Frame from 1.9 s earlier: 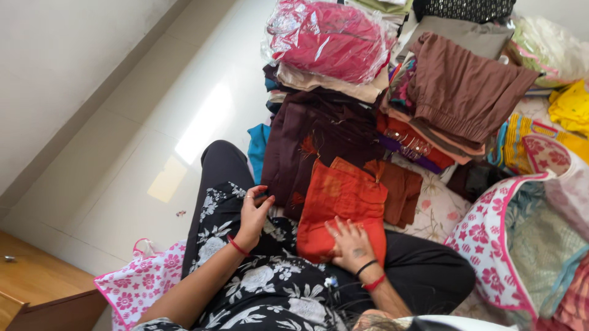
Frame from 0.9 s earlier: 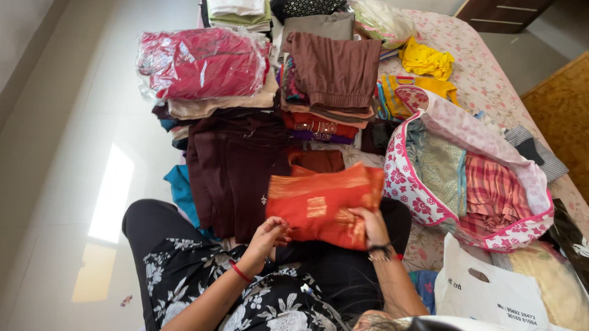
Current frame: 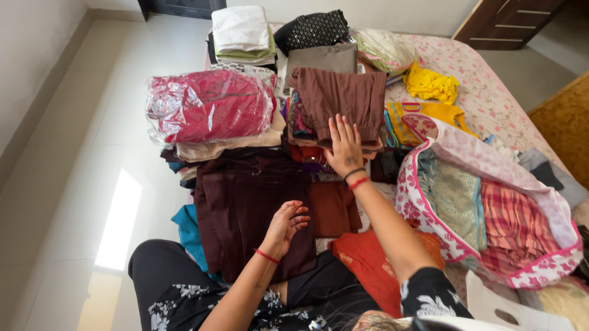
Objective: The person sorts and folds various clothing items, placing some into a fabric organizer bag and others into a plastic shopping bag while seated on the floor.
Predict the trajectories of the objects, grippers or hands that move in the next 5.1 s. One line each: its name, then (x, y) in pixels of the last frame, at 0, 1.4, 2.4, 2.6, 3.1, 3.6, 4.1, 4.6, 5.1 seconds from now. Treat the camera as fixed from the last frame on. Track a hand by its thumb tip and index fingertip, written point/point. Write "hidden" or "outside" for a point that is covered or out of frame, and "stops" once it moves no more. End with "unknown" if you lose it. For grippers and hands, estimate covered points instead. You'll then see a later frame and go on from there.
orange scarf with gold pattern: (377, 265) (377, 265) (377, 265) (377, 265) (377, 265) (377, 265) (377, 265) (394, 245) (412, 223)
brown trousers and purple floral cloth bundle: (338, 103) (429, 115) (496, 108) stops
beige and peach folded trousers bundle: (313, 143) (313, 143) (329, 113) (331, 110) (328, 107) (397, 85) (538, 302) outside outside
left hand: (295, 204)/(300, 204) (415, 164)/(395, 126) (325, 181)/(316, 173) (307, 195)/(299, 183) (285, 218)/(281, 205) (285, 213)/(286, 199) outside/(443, 303) (360, 264)/(370, 276) (426, 212)/(426, 205)
right hand: (326, 148)/(330, 120) (516, 95)/(505, 93) (322, 139)/(320, 107) (311, 133)/(309, 108) (309, 122)/(307, 117) (436, 77)/(426, 76) outside (366, 329)/(359, 305) outside

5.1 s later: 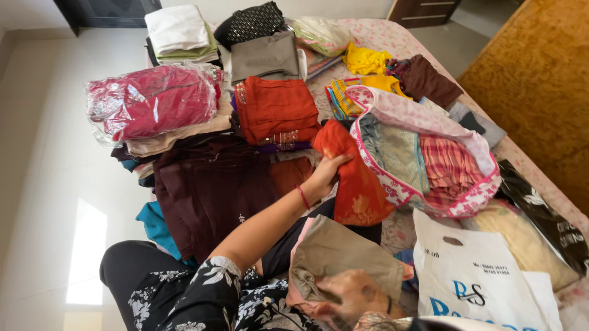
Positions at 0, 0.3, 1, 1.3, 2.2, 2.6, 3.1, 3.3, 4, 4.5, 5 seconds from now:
orange scarf with gold pattern: (354, 177) (331, 114) (277, 67) (268, 101) (265, 99) (262, 91) (266, 89) (271, 136) (351, 144) (438, 130) (436, 147)
beige and peach folded trousers bundle: (342, 267) (323, 246) stops
orange embroidered kurta: (276, 110) (276, 110) (276, 110) (276, 110) (276, 110) (269, 109) (264, 88) (295, 130) (383, 145) (448, 140) (442, 157)
left hand: (348, 155)/(349, 151) (335, 104)/(340, 106) (225, 43)/(258, 42) (230, 97)/(241, 96) (259, 130)/(244, 136) (250, 133)/(238, 127) (250, 116)/(251, 111) (266, 126)/(273, 117) (350, 128)/(369, 126) (401, 122)/(420, 127) (419, 139)/(417, 138)
right hand: (341, 285)/(331, 273) (366, 175)/(361, 165) (306, 77)/(307, 69) (288, 97)/(288, 91) (290, 94)/(299, 80) (258, 123)/(258, 92) (272, 103)/(276, 87) (274, 158)/(268, 142) (405, 155)/(390, 154) (466, 143)/(461, 144) (464, 160)/(473, 161)

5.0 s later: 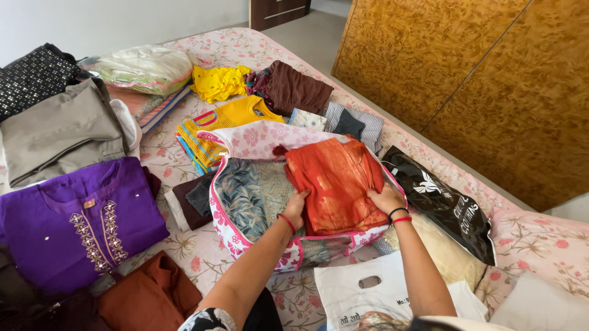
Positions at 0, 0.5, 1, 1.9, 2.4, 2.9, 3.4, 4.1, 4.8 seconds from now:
orange scarf with gold pattern: (335, 184) (339, 182) (338, 193) outside stops
left hand: (309, 187)/(310, 181) (313, 191)/(297, 172) (307, 204)/(291, 178) outside outside outside outside outside outside
right hand: (370, 190)/(381, 185) (373, 186)/(384, 174) (339, 172)/(348, 148) outside outside outside/(65, 327) outside outside outside

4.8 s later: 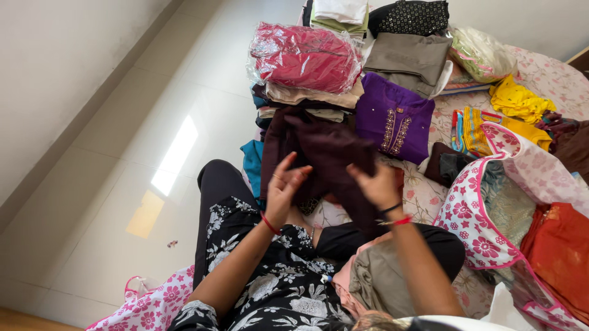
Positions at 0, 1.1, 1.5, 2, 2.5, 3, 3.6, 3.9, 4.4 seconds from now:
maroon scarf with scalloped trim: (339, 165) (393, 189) (399, 194) (404, 200) (375, 219) (385, 222) (398, 216) (510, 196) outside
maroon kurta with embroidered neckline: (281, 147) (313, 159) (317, 161) (360, 161) (417, 185) (398, 188) (406, 187) (512, 159) outside
left hand: (295, 176)/(291, 157) (301, 165)/(297, 137) (312, 159)/(315, 131) (377, 128)/(391, 108) (408, 197)/(421, 208) (374, 216)/(380, 221) (378, 202)/(388, 203) (435, 149)/(436, 167) outside
right hand: (350, 167)/(356, 160) (445, 178)/(433, 182) (445, 186)/(435, 191) (445, 187)/(436, 193) (450, 189)/(437, 195) (459, 193)/(436, 197) (441, 188)/(443, 181) (522, 174)/(538, 147) outside

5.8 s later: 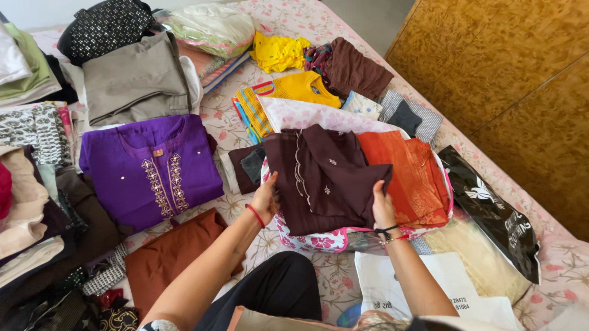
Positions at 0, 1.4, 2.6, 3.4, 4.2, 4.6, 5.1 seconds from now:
maroon scarf with scalloped trim: (329, 177) (420, 183) (300, 202) (285, 249) stops
maroon kurta with embroidered neckline: (285, 188) (323, 189) (173, 296) outside outside outside outside
left hand: (275, 172)/(285, 177) (303, 195)/(304, 199) (202, 268)/(198, 260) outside outside outside outside
right hand: (380, 182)/(370, 183) (450, 177)/(436, 166) (300, 232)/(296, 216) outside/(183, 309) outside outside outside

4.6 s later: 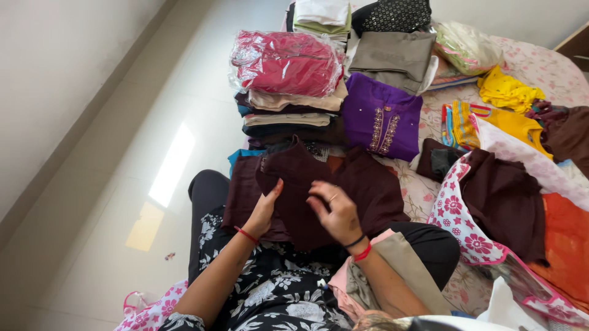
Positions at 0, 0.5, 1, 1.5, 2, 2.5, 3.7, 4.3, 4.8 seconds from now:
maroon kurta with embroidered neckline: (308, 195) (297, 197) (313, 197) (343, 170) (395, 159) (375, 188) (361, 195) (356, 204) (340, 200)
left hand: (277, 184)/(282, 178) (257, 194)/(264, 188) (254, 163)/(274, 163) (318, 110)/(311, 70) (303, 44)/(311, 33) (422, 95)/(427, 90) (314, 204)/(316, 200) (351, 215)/(353, 207) (315, 170)/(316, 169)
right hand: (307, 201)/(312, 189) (285, 204)/(296, 192) (374, 149)/(363, 146) (459, 127)/(455, 113) (545, 101)/(547, 106) (426, 144)/(464, 90) (459, 155)/(442, 155) (441, 164)/(416, 155) (393, 193)/(392, 190)

